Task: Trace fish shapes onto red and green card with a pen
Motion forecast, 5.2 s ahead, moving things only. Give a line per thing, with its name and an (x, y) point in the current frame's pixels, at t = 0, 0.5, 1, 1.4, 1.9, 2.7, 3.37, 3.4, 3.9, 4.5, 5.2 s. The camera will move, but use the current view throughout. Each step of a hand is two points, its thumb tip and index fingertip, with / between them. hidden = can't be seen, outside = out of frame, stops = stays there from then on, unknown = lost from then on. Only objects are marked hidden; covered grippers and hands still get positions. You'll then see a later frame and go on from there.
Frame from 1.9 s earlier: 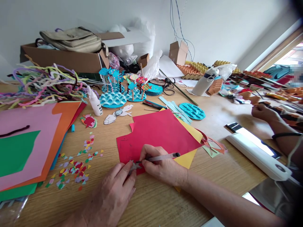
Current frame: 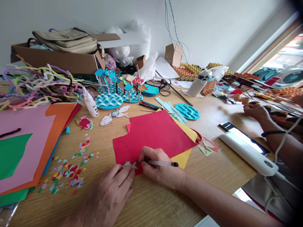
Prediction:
clear pen with black ends: (158, 163) (159, 164) (159, 166) (161, 172) (160, 181) (161, 176) (160, 176) (160, 176) (162, 175) (160, 183) (163, 179)
right hand: (145, 164)/(143, 166) (146, 164)/(143, 165) (146, 166)/(145, 167) (146, 168)/(144, 169) (144, 173)/(141, 175) (146, 168)/(143, 170) (146, 169)/(143, 170) (145, 169)/(142, 170) (146, 169)/(143, 171) (145, 175)/(141, 177) (148, 176)/(146, 178)

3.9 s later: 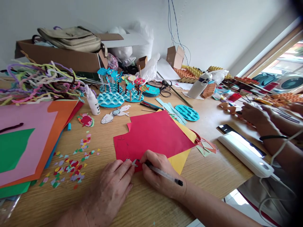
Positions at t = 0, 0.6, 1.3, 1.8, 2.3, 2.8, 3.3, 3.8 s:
clear pen with black ends: (161, 173) (160, 180) (163, 177) (161, 173) (164, 177) (164, 179) (166, 174) (162, 173)
right hand: (146, 167)/(143, 168) (145, 172)/(141, 174) (148, 173)/(146, 175) (146, 169)/(142, 171) (148, 172)/(146, 175) (148, 174)/(146, 177) (149, 171)/(147, 172) (146, 169)/(142, 171)

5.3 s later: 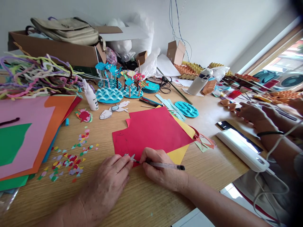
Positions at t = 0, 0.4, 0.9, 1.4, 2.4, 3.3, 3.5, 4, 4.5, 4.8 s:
clear pen with black ends: (161, 165) (157, 163) (160, 162) (158, 164) (159, 173) (156, 177) (157, 174) (156, 176) (155, 175) (158, 171)
left hand: (126, 167)/(134, 163) (117, 166)/(133, 163) (114, 167)/(131, 165) (114, 166)/(131, 165) (118, 163)/(131, 165) (119, 163)/(131, 167) (118, 163)/(131, 166) (120, 164)/(131, 167) (120, 163)/(131, 167) (117, 163)/(131, 166)
right hand: (148, 166)/(144, 168) (143, 165)/(139, 165) (146, 164)/(142, 165) (144, 166)/(140, 166) (142, 169)/(139, 170) (141, 173)/(137, 174) (141, 169)/(138, 171) (141, 172)/(138, 174) (139, 172)/(136, 174) (142, 168)/(139, 171)

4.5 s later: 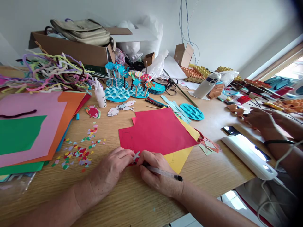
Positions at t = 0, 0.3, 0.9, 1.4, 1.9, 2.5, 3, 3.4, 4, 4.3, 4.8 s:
clear pen with black ends: (160, 172) (163, 169) (161, 172) (160, 172) (160, 173) (159, 173) (155, 173) (155, 167) (150, 167) (149, 168) (152, 169)
left hand: (125, 158)/(136, 163) (123, 158)/(136, 162) (125, 159)/(135, 163) (126, 160)/(136, 164) (127, 160)/(135, 164) (123, 159)/(135, 164) (125, 158)/(134, 167) (124, 159)/(132, 166) (124, 161)/(128, 167) (124, 160)/(127, 168) (123, 160)/(129, 168)
right hand: (144, 168)/(142, 169) (147, 165)/(144, 167) (145, 168)/(142, 169) (144, 169)/(142, 170) (144, 169)/(142, 171) (141, 169)/(139, 171) (138, 169)/(135, 171) (138, 168)/(135, 169) (135, 167)/(131, 169) (134, 167)/(130, 170) (138, 168)/(133, 171)

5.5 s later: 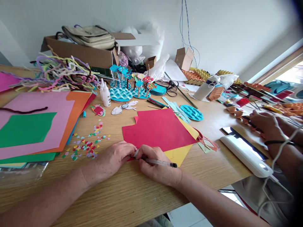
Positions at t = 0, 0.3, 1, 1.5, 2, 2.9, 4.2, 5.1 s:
clear pen with black ends: (156, 162) (159, 162) (160, 159) (158, 158) (159, 158) (158, 160) (159, 156) (160, 154)
right hand: (143, 162)/(139, 162) (145, 162)/(141, 163) (148, 160)/(144, 160) (147, 159)/(142, 160) (148, 159)/(143, 160) (146, 160)/(142, 160) (148, 158)/(144, 158) (149, 155)/(147, 156)

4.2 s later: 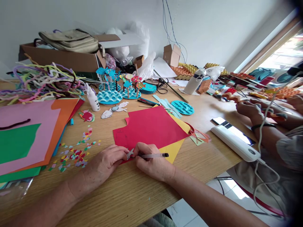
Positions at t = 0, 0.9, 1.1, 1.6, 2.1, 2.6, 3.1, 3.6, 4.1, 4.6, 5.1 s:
clear pen with black ends: (150, 156) (150, 153) (156, 149) (144, 153) (140, 155) (142, 158) (149, 142) (154, 137) (162, 148) (144, 167) (142, 166)
small white paper fish template: (129, 154) (129, 154) (129, 154) (129, 154) (125, 155) (127, 153) (117, 106) (116, 109) stops
left hand: (120, 157)/(129, 162) (119, 157)/(128, 161) (121, 157)/(127, 162) (114, 155)/(122, 154) (120, 155)/(124, 153) (121, 151)/(126, 149) (120, 105)/(119, 103) (117, 117)/(119, 119) (104, 165)/(117, 170) (107, 162)/(120, 164) (108, 162)/(120, 163)
right hand: (139, 158)/(135, 160) (140, 155)/(138, 157) (143, 151)/(141, 152) (133, 154)/(129, 147) (134, 154)/(128, 149) (137, 153)/(129, 149) (142, 135)/(137, 133) (142, 131)/(139, 133) (144, 145)/(144, 147) (132, 161)/(129, 162) (131, 159)/(128, 161)

